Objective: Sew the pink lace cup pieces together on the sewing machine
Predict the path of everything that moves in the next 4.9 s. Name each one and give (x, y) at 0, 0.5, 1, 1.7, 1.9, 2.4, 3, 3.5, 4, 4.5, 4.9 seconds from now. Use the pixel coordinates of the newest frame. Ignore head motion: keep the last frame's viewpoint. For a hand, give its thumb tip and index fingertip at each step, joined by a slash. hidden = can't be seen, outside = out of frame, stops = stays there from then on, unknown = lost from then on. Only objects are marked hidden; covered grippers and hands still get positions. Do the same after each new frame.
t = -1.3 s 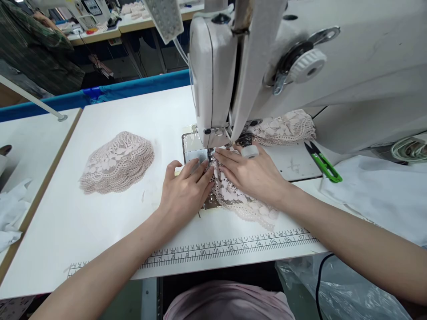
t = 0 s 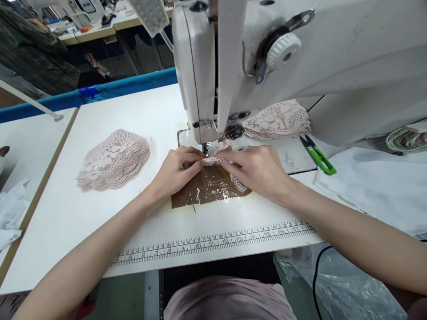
pink lace cup piece: (223, 160) (222, 157) (220, 155) (220, 154) (219, 153) (219, 152) (220, 149) (219, 149) (222, 147) (229, 165) (225, 182)
left hand: (203, 160)/(208, 168) (209, 183)/(210, 170) (209, 181)/(209, 167) (208, 180)/(212, 170) (207, 179)/(209, 170) (205, 176)/(207, 167) (204, 173)/(209, 162) (205, 171)/(206, 161) (206, 170)/(207, 159) (213, 179)/(215, 164) (212, 183)/(212, 165)
right hand: (223, 157)/(215, 157) (222, 168)/(216, 172) (223, 167)/(215, 169) (215, 170)/(211, 165) (214, 171)/(213, 165) (215, 168)/(212, 161) (216, 164)/(212, 156) (215, 161)/(212, 154) (215, 161)/(213, 155) (222, 153)/(223, 154) (228, 155)/(216, 154)

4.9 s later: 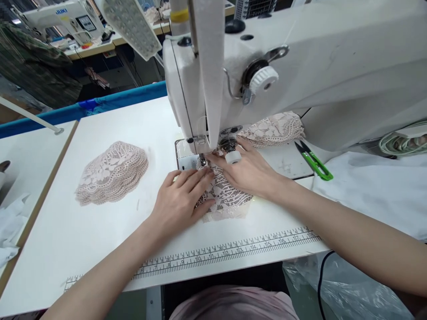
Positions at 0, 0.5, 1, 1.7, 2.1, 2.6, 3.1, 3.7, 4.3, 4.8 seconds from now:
pink lace cup piece: (223, 191) (202, 191) (185, 176) (183, 170) (182, 173) (180, 169) (179, 171) (183, 172) stops
left hand: (210, 193)/(210, 175) (196, 182)/(188, 179) (191, 180)/(200, 166) (209, 192)/(210, 176) (210, 194)/(209, 176) (202, 187)/(205, 185) (203, 184)/(205, 171) (209, 171)/(206, 169) (204, 175)/(207, 175) (206, 181)/(209, 179)
right hand: (225, 164)/(214, 163) (231, 161)/(220, 165) (222, 179)/(210, 179) (226, 173)/(212, 170) (225, 173)/(212, 172) (221, 179)/(207, 177) (210, 168)/(210, 168) (210, 163)/(212, 163) (212, 170)/(210, 170) (212, 181)/(212, 183)

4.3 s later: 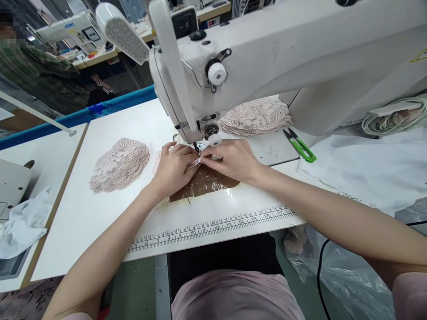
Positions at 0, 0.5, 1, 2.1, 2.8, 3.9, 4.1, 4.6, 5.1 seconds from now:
pink lace cup piece: (179, 160) (178, 162) (179, 160) (176, 157) (173, 155) (173, 151) (173, 150) (171, 148) (175, 188)
left hand: (197, 162)/(200, 163) (199, 167)/(202, 166) (195, 175)/(202, 166) (192, 168)/(202, 160) (192, 168)/(201, 161) (195, 167)/(199, 158) (196, 166)/(198, 155) (192, 165)/(192, 150) (170, 168)/(174, 168)
right hand: (202, 156)/(202, 157) (203, 166)/(204, 168) (209, 166)/(208, 174) (209, 160)/(204, 167) (208, 160)/(202, 164) (204, 160)/(202, 157) (205, 160)/(202, 156) (207, 157)/(207, 157) (196, 170)/(191, 167)

